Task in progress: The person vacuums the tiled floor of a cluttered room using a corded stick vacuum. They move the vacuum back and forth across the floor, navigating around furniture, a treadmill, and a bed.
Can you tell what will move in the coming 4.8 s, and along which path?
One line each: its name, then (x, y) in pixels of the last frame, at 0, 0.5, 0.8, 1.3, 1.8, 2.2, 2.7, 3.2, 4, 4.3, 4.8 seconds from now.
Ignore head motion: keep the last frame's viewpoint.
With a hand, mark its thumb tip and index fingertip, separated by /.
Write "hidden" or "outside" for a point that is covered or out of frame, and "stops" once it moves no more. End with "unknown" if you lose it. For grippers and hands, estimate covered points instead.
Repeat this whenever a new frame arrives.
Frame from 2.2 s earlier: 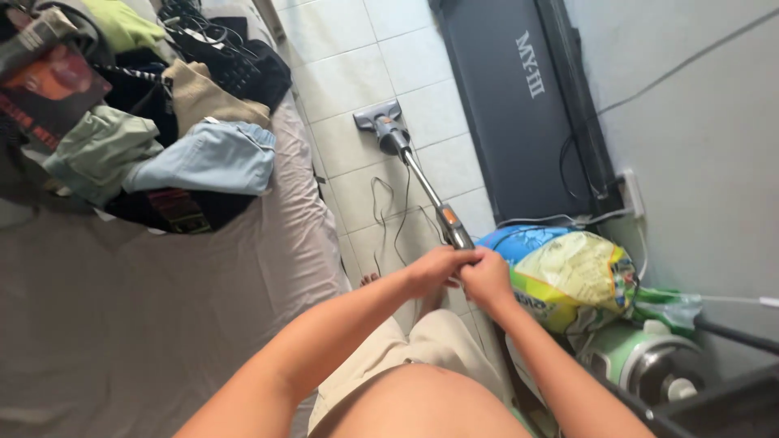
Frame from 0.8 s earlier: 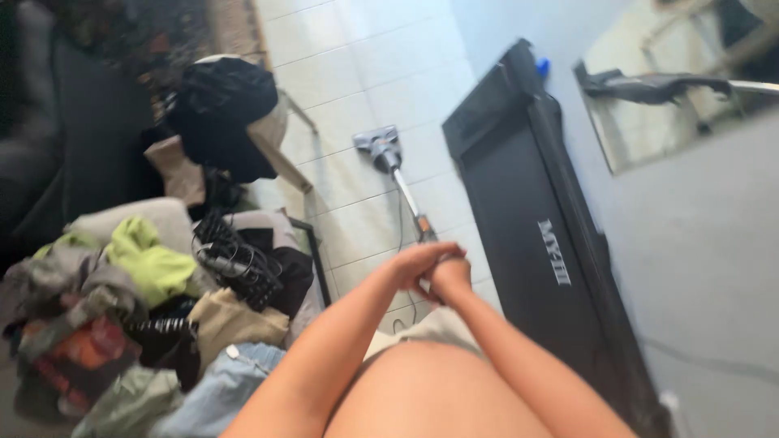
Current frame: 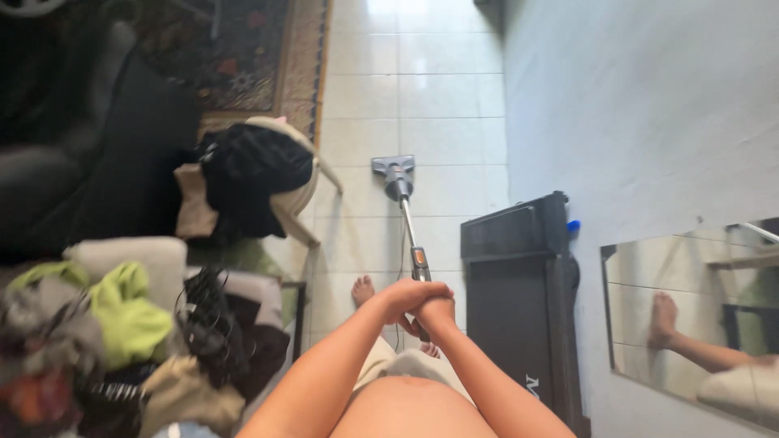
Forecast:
gray corded stick vacuum: (410, 231) (402, 133) (414, 75) (414, 10) outside outside outside outside outside outside outside
left hand: (460, 295)/(431, 294) (441, 183)/(414, 196) (448, 105)/(426, 131) (444, 24)/(423, 60) outside outside outside outside outside outside outside
right hand: (413, 305)/(410, 315) (397, 203)/(398, 213) (408, 139)/(407, 150) (406, 78)/(416, 81) (380, 9)/(401, 8) outside outside outside outside outside outside

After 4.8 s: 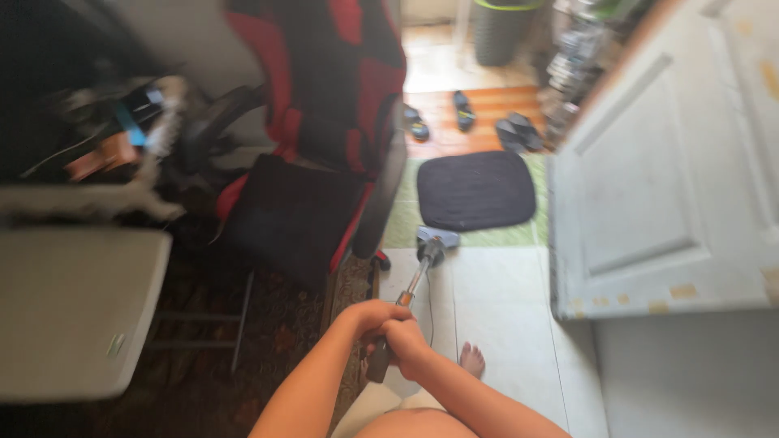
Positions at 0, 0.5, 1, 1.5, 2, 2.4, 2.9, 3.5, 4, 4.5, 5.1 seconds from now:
gray corded stick vacuum: (411, 290) (404, 338) outside outside (466, 401) (512, 383) (518, 361) (540, 352) (551, 371) (552, 430) outside
left hand: (413, 315)/(402, 331) (413, 400)/(402, 393) outside outside (435, 423)/(419, 400) (480, 403)/(459, 389) (473, 395)/(455, 383) (496, 364)/(480, 362) (508, 389)/(491, 381) outside/(494, 432) outside
right hand: (378, 334)/(370, 330) (384, 387)/(381, 385) outside outside (403, 404)/(406, 393) (453, 376)/(447, 374) (463, 368)/(458, 356) (496, 354)/(484, 341) (500, 375)/(494, 360) (502, 436)/(495, 417) outside

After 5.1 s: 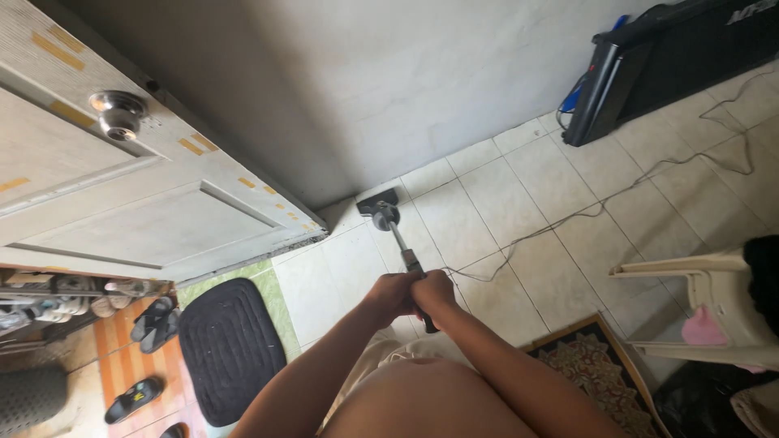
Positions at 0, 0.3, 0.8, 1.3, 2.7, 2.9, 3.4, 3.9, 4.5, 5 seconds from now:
gray corded stick vacuum: (403, 246) (400, 226) (433, 211) (441, 199) (509, 166) (495, 165) (495, 158) (542, 169) (542, 194) (513, 224)
left hand: (423, 277)/(423, 286) (408, 261)/(409, 270) (465, 248)/(459, 259) (477, 239)/(473, 250) (542, 230)/(518, 199) (544, 215)/(540, 168) (527, 187)/(529, 183) (555, 183)/(561, 190) (576, 228)/(557, 232) (573, 300)/(543, 252)
right hand: (418, 282)/(412, 293) (405, 258)/(405, 272) (462, 261)/(453, 268) (472, 249)/(463, 249) (559, 219)/(540, 188) (552, 212)/(540, 188) (569, 188)/(555, 165) (597, 176)/(575, 184) (589, 212)/(578, 219) (565, 273)/(557, 256)

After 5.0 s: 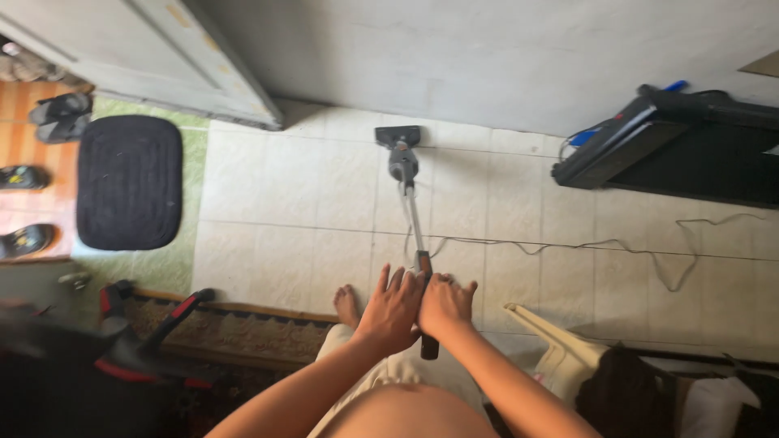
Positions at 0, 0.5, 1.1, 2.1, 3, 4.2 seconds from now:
gray corded stick vacuum: (417, 231) (393, 204) (381, 207) (340, 208) (429, 259) (602, 261)
left hand: (418, 329)/(423, 274) (394, 322)/(389, 232) (400, 307)/(391, 252) (361, 305)/(346, 265) (479, 359)/(448, 307) (650, 365)/(610, 313)
right hand: (429, 302)/(438, 283) (404, 248)/(415, 250) (393, 254)/(394, 256) (346, 261)/(361, 252) (436, 293)/(454, 287) (575, 298)/(586, 303)

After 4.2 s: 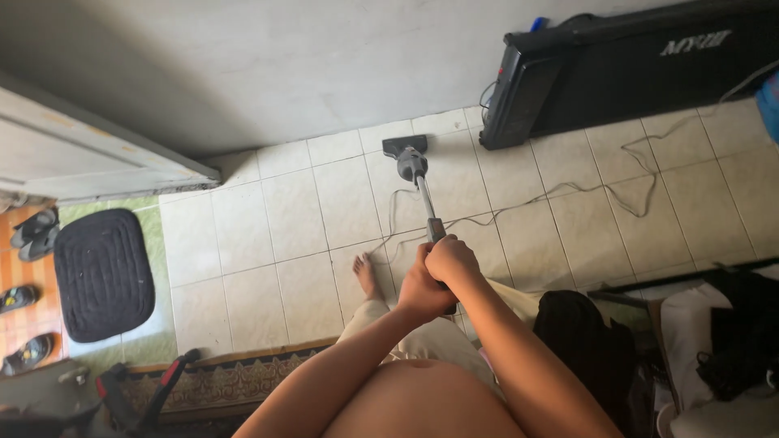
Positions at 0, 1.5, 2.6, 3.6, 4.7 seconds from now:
gray corded stick vacuum: (430, 209) (529, 137) (494, 144) (396, 275) (414, 195)
left hand: (470, 290)/(440, 254) (576, 210)/(547, 179) (523, 208)/(497, 186) (432, 376)/(412, 323) (460, 278)/(432, 241)
right hand: (429, 251)/(451, 253) (542, 169)/(548, 178) (477, 194)/(492, 194) (407, 320)/(415, 305) (426, 245)/(428, 236)

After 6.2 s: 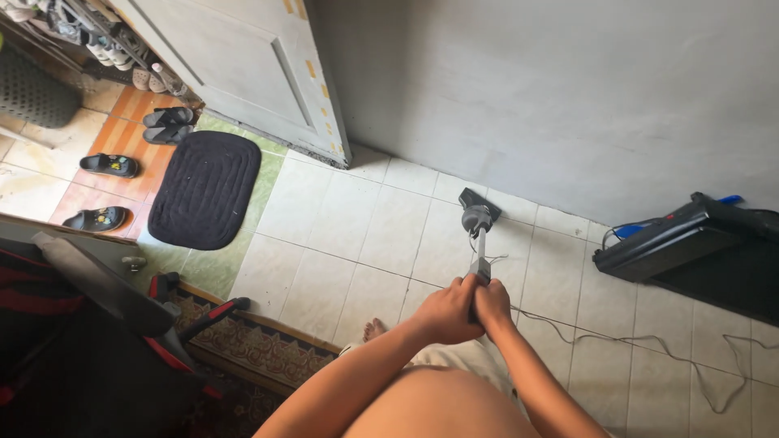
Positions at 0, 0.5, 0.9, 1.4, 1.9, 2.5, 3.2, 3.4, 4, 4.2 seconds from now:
gray corded stick vacuum: (482, 249) (456, 222) (468, 198) (496, 196) (450, 200) (367, 201) (337, 181) (323, 167) (304, 164) (303, 168)
left hand: (480, 330)/(478, 290) (465, 298)/(460, 259) (479, 260)/(465, 227) (512, 261)/(492, 230) (456, 262)/(436, 244) (374, 273)/(362, 245) (336, 242)/(330, 215) (331, 217)/(321, 202) (307, 219)/(298, 205) (292, 229)/(286, 206)
right hand: (477, 287)/(477, 290) (456, 260)/(457, 265) (460, 235)/(461, 237) (481, 238)/(481, 241) (428, 238)/(434, 248) (361, 244)/(374, 248) (332, 226)/(344, 234) (320, 206)/(332, 211) (296, 208)/(311, 211) (295, 215)/(299, 221)

